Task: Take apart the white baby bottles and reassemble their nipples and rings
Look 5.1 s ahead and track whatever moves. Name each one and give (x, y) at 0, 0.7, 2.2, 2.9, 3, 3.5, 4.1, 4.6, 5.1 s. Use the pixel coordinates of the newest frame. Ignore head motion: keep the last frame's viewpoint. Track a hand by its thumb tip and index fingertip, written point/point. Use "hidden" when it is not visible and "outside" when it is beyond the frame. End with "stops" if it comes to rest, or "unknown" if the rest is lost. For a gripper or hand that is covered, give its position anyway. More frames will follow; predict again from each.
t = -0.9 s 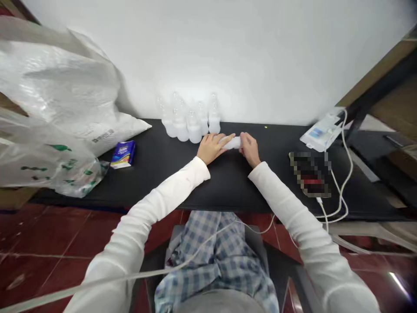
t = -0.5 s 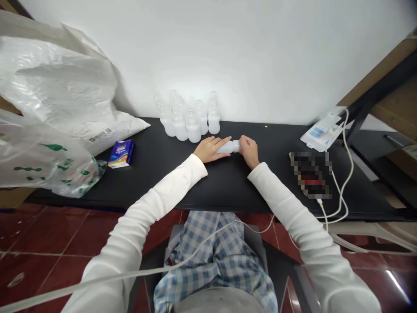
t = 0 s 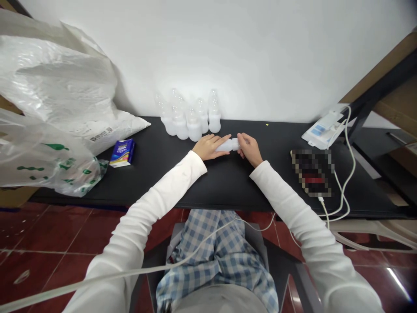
white baby bottle body: (224, 145) (221, 145) (235, 117) stops
clear bottle cap: hidden (239, 141) (260, 134) (247, 132) (246, 133) (238, 135) (232, 136) (229, 140) (249, 126)
translucent screw ring: (235, 144) (232, 142) (253, 135) (237, 134) (238, 134) (232, 136) (227, 137) (226, 141) (226, 141)
clear silicone nipple: hidden (238, 141) (258, 134) (247, 135) (245, 135) (236, 136) (230, 137) (227, 141) (226, 140)
left hand: (229, 153)/(229, 135) (226, 152)/(225, 136) (240, 124)/(232, 118) (238, 133)/(234, 140) (237, 134)/(232, 141) (228, 132)/(225, 136) (226, 131)/(223, 136) stops
right hand: (236, 132)/(238, 144) (232, 151)/(233, 135) (251, 133)/(258, 130) (243, 123)/(245, 135) (243, 125)/(246, 137) (230, 135)/(235, 138) (238, 139)/(226, 138) (239, 143)/(225, 144) (250, 132)/(246, 124)

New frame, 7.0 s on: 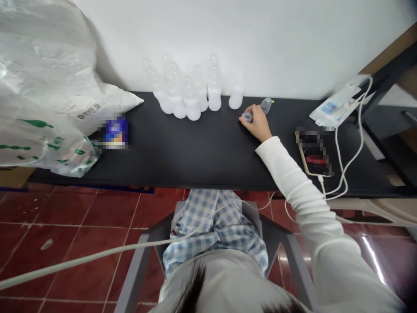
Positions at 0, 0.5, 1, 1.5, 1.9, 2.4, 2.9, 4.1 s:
translucent screw ring: (246, 116) (245, 118) (243, 118) (243, 115) (236, 115) (237, 119) (231, 117) (230, 116)
clear silicone nipple: (249, 116) (248, 117) (249, 115) (246, 115) (239, 116) (253, 121) hidden (254, 121)
clear bottle cap: (188, 83) (188, 83) (188, 83) (188, 83) (188, 83) (188, 83) (188, 83) (197, 77)
translucent screw ring: (190, 95) (190, 95) (190, 95) (190, 95) (190, 95) (190, 95) (190, 95) (197, 88)
right hand: (240, 119)/(243, 112) (241, 115)/(244, 114) (244, 107)/(248, 116) (247, 105)/(246, 115) (234, 118)/(238, 123) (251, 119)/(251, 120) (241, 103)/(251, 83) (267, 102)/(269, 102)

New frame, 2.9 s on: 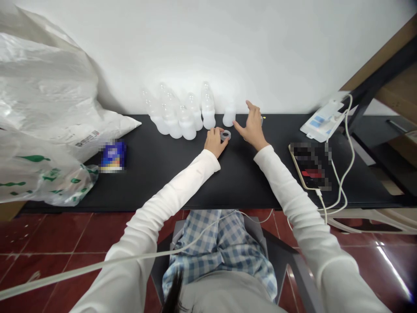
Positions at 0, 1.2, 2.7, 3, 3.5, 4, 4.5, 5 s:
white baby bottle body: (188, 128) (191, 122) (207, 146) (210, 135) (215, 126) (216, 132) (219, 134) (218, 136)
clear bottle cap: (184, 110) (191, 102) (232, 141) (261, 122) (271, 119) (267, 122) (263, 124) (263, 124)
translucent screw ring: (186, 118) (191, 111) (223, 142) (222, 123) (222, 116) (230, 129) (236, 134) (233, 136)
clear silicone nipple: hidden (191, 102) (230, 140) (229, 117) (226, 109) (238, 127) (238, 132) (238, 136)
left hand: (227, 139)/(224, 133) (198, 128)/(183, 117) (212, 135)/(217, 143) (207, 125)/(217, 126) (223, 132)/(213, 116) (219, 136)/(221, 123) (220, 137)/(228, 127) (223, 141)/(222, 127)
right hand: (233, 120)/(242, 102) (259, 118)/(261, 118) (229, 148)/(225, 138) (249, 125)/(249, 118) (261, 117)/(271, 109) (249, 125)/(246, 118) (232, 138)/(232, 131) (228, 143)/(229, 131)

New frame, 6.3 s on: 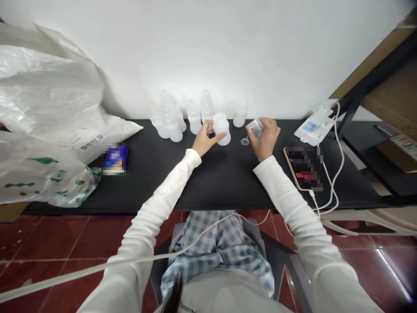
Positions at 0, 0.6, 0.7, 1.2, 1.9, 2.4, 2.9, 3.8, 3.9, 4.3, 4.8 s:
white baby bottle body: (222, 130) (235, 115) (236, 115) stops
translucent screw ring: (255, 125) (258, 124) (257, 125) (241, 134) (227, 139) (227, 143) (224, 144) (218, 140) stops
clear silicone nipple: (258, 130) (261, 128) (261, 129) (247, 134) (233, 138) (230, 143) (227, 144) (234, 143) stops
clear bottle cap: (167, 113) (167, 113) (167, 113) (167, 113) (167, 113) (167, 113) (167, 113) (167, 113) (167, 113) (168, 112) (169, 104)
translucent screw ring: (170, 122) (170, 122) (170, 122) (170, 122) (170, 122) (170, 122) (170, 122) (170, 122) (170, 122) (171, 121) (172, 113)
left hand: (226, 133)/(219, 125) (237, 123)/(232, 114) (238, 124)/(233, 113) (239, 137)/(238, 129) (227, 130)/(226, 140) (227, 132)/(228, 148) (220, 127)/(222, 146) (218, 144)/(212, 140) (219, 145)/(213, 138) (187, 130)/(167, 119) (184, 133)/(168, 127)
right hand: (248, 127)/(256, 120) (253, 124)/(261, 122) (253, 124)/(261, 124) (243, 129)/(245, 133) (231, 138)/(233, 137) (228, 141)/(232, 141) (230, 144)/(227, 145) (237, 141)/(233, 138) (237, 140)/(234, 136) stops

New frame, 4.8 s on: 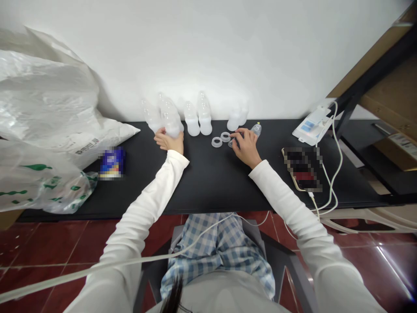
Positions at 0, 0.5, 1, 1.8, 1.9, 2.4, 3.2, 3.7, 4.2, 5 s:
white baby bottle body: (173, 126) (214, 142) (221, 150) (202, 148) (201, 149) (210, 133) (231, 112) (231, 117) stops
clear bottle cap: (166, 106) (237, 142) (243, 148) (230, 146) (229, 146) (260, 129) (264, 134) (257, 136) (249, 142) (247, 141)
translucent screw ring: (169, 116) (229, 142) (235, 148) (221, 146) (220, 146) (253, 125) (259, 131) (248, 136) (240, 141) (238, 141)
clear silicone nipple: (166, 108) hidden hidden (227, 146) (227, 147) (258, 129) (263, 134) (254, 136) hidden hidden
left hand: (181, 135)/(165, 129) (213, 145)/(219, 138) (223, 157)/(222, 143) (205, 133)/(208, 148) (204, 132)/(209, 151) (207, 134)/(211, 128) (232, 122)/(226, 113) (243, 140)/(243, 139) (240, 140)/(234, 147) (237, 147)/(235, 147)
right hand: (234, 140)/(230, 136) (235, 137)/(229, 137) (243, 135)/(234, 147) (227, 151)/(219, 154) (227, 153)/(220, 156) (251, 131)/(257, 121) (262, 128)/(262, 128) (255, 129)/(255, 133) (249, 131)/(247, 141) (246, 131)/(246, 140)

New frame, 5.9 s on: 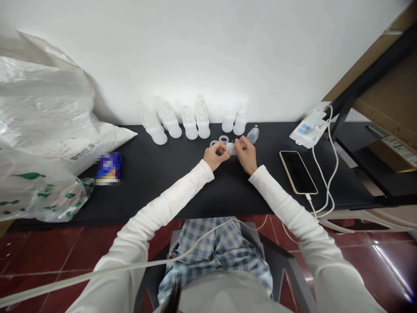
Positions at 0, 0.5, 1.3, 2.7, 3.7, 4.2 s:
clear bottle cap: (238, 149) (232, 152) (253, 134) stops
translucent screw ring: (230, 149) (223, 152) (213, 147) (218, 151) (220, 151) (209, 150)
clear silicone nipple: hidden (228, 152) (215, 146) (224, 151) (224, 151) (230, 145)
left hand: (228, 154)/(224, 153) (223, 149)/(221, 153) (209, 143)/(209, 148) (221, 147)/(221, 148) (223, 151)/(223, 146) (208, 139)/(208, 149)
right hand: (234, 140)/(241, 149) (226, 155)/(228, 151) (251, 132)/(251, 124) (225, 154)/(224, 156) (223, 154)/(225, 150) (233, 147)/(229, 143)

